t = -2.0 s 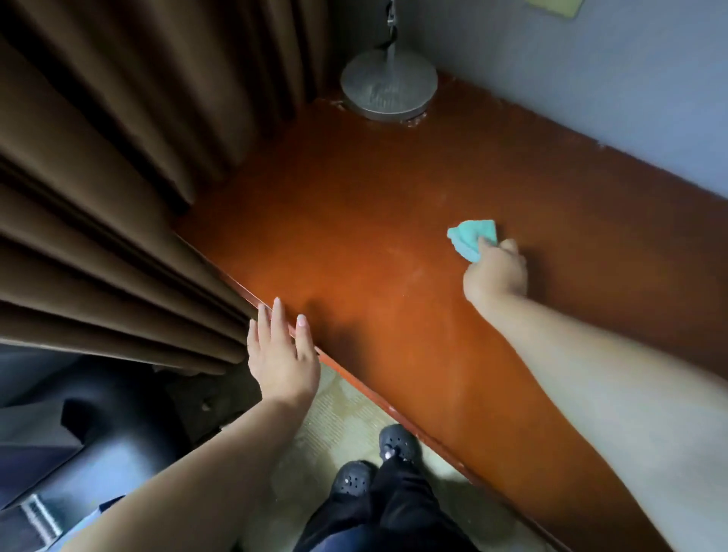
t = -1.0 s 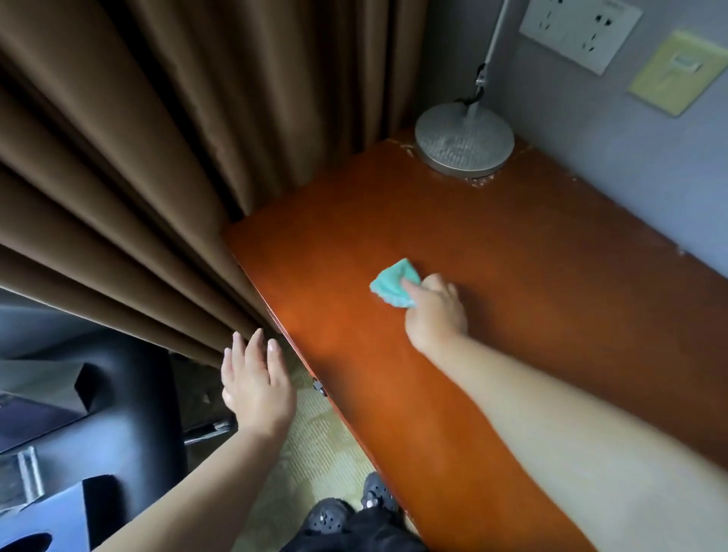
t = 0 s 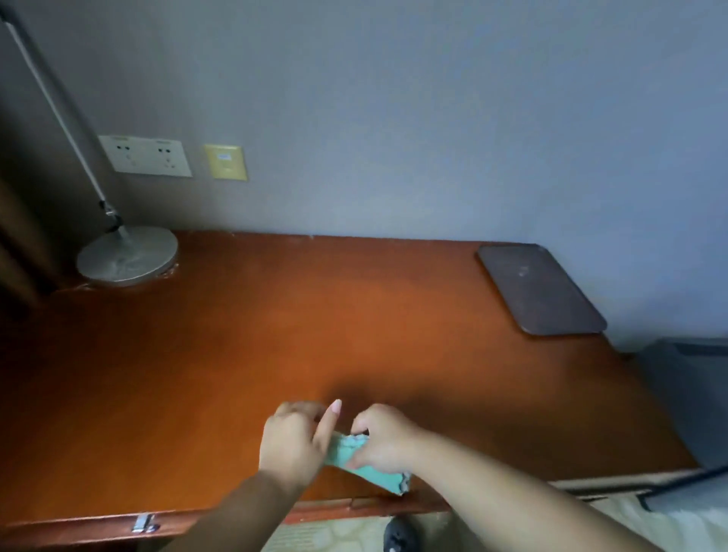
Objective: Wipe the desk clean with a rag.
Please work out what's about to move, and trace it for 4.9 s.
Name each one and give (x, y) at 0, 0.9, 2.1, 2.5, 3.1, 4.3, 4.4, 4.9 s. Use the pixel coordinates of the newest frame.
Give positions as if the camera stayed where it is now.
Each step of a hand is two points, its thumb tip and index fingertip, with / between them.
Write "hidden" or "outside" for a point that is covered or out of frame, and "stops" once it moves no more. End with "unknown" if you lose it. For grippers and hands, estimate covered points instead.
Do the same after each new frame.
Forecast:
mint green rag: (364, 461) (453, 251) (385, 256) (453, 249) (442, 241) (401, 242) (388, 240) (389, 236)
left hand: (342, 402)/(328, 434) (406, 278)/(377, 263) (399, 288)/(372, 274) (392, 298)/(367, 294) (392, 300)/(368, 293) (342, 273)/(305, 269) (341, 273)/(305, 267) (334, 288)/(306, 293)
right hand: (346, 457)/(349, 441) (451, 255)/(459, 249) (390, 251)/(383, 251) (458, 239)/(456, 242) (445, 238)/(448, 238) (404, 237)/(406, 234) (392, 236)/(393, 239) (390, 230)/(391, 231)

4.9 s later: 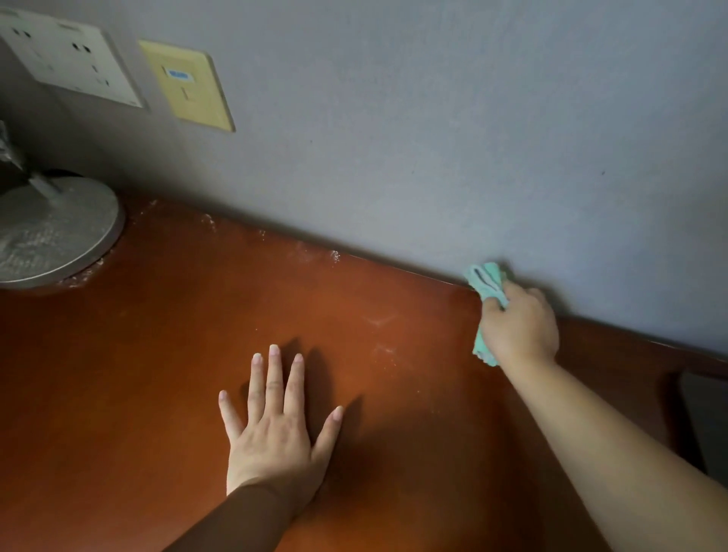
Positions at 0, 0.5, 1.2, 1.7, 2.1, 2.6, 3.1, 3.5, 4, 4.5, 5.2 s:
mint green rag: (488, 298) (336, 297) (287, 273) (341, 244) (245, 331) (244, 226) (275, 224) (163, 270) (158, 197) (180, 275) (192, 307)
left hand: (335, 398)/(293, 372) (342, 391)/(304, 351) (235, 386)/(195, 348) (235, 385)/(193, 349) (234, 386)/(194, 351) (240, 384)/(202, 348) (161, 361)/(133, 318) (155, 356)/(135, 322) (159, 355)/(138, 316) (156, 357)/(141, 329) (157, 356)/(140, 324)
right hand: (496, 292)/(497, 287) (348, 297)/(337, 282) (298, 278)/(296, 259) (344, 254)/(356, 243) (251, 315)/(241, 319) (243, 230)/(254, 216) (277, 236)/(288, 225) (179, 261)/(163, 261) (161, 199)/(166, 182) (184, 255)/(163, 256) (200, 295)/(184, 295)

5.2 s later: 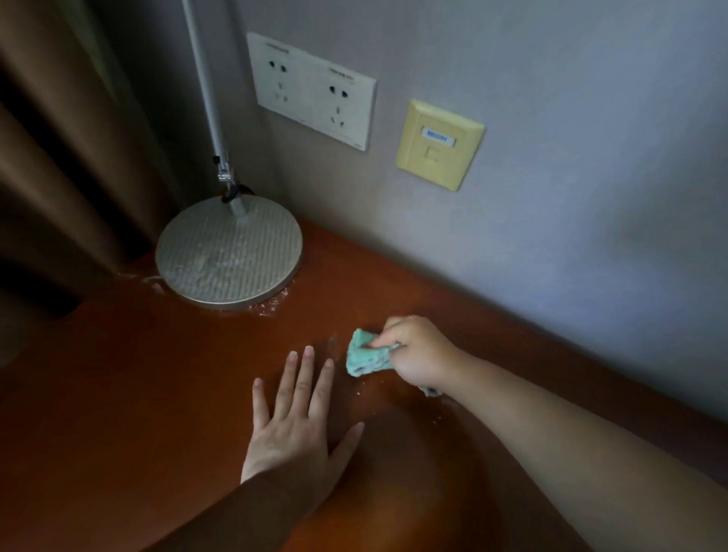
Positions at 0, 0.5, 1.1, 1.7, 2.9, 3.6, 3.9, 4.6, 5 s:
mint green rag: (372, 355) outside (635, 466) (712, 420) (690, 407) (676, 408) (537, 327) (514, 379) (601, 431)
left hand: (355, 411)/(320, 364) (427, 476)/(393, 407) outside/(492, 491) outside/(494, 478) outside/(489, 488) outside/(488, 486) (512, 541)/(483, 485) outside/(491, 475) (380, 487)/(326, 439)
right hand: (382, 345)/(363, 340) outside (634, 476)/(660, 457) outside/(724, 421) (705, 418)/(709, 404) (678, 408)/(693, 403) (543, 339)/(545, 326) (511, 397)/(535, 367) (595, 433)/(624, 422)

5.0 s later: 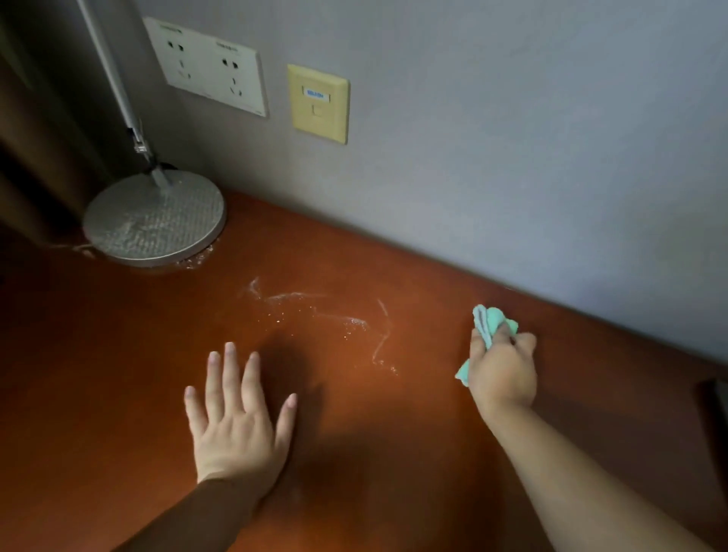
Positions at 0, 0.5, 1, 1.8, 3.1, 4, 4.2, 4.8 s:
mint green rag: (487, 332) (348, 333) (292, 343) (296, 365) (289, 397) (282, 360) (311, 333) (151, 435)
left hand: (294, 387)/(251, 362) (286, 380)/(244, 349) (288, 380)/(243, 343) (284, 383)/(239, 336) (75, 478)/(89, 421) (96, 477)/(89, 430) (98, 474)/(89, 428) outside
right hand: (480, 333)/(506, 324) (364, 338)/(352, 325) (319, 334)/(291, 335) (319, 344)/(289, 358) (309, 423)/(293, 387) (291, 365)/(293, 334) (306, 361)/(323, 324) (172, 446)/(156, 415)

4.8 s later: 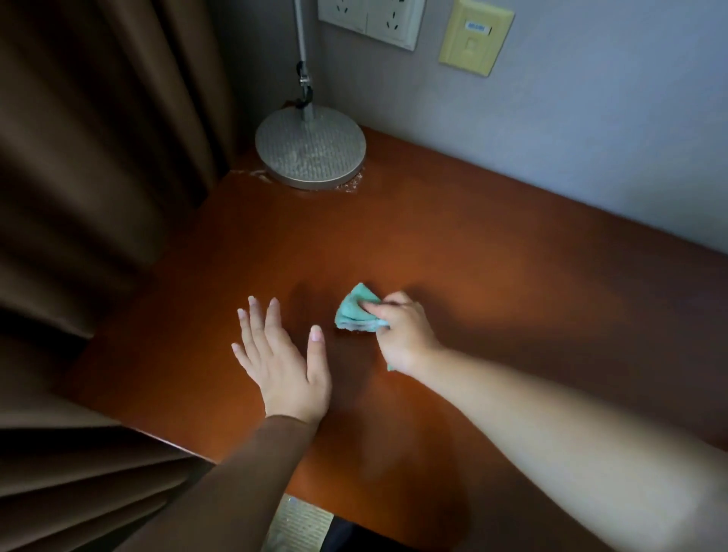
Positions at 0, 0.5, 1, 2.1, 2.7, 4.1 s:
mint green rag: (361, 312) (214, 541) outside outside outside (396, 543)
left hand: (309, 324)/(273, 298) (147, 430)/(147, 424) (491, 538)/outside (625, 548)/(572, 483) (611, 524)/(575, 468) outside/(373, 535)
right hand: (381, 318)/(359, 298) (245, 522)/(240, 503) outside/(474, 549) outside outside outside/(401, 541)

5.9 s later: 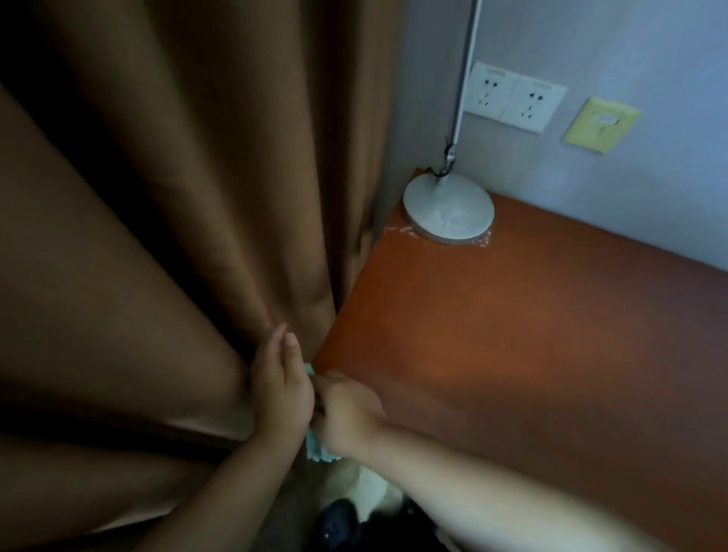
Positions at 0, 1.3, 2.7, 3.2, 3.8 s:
mint green rag: (316, 427) (458, 182) (469, 239) (457, 180) (452, 184)
left hand: (291, 335)/(284, 321) (429, 255)/(395, 248) (428, 253)/(397, 249) (427, 270)/(397, 248) (427, 269)/(397, 247)
right hand: (309, 401)/(302, 378) (458, 185)/(450, 180) (474, 238)/(462, 233) (450, 183)/(447, 177) (461, 188)/(455, 181)

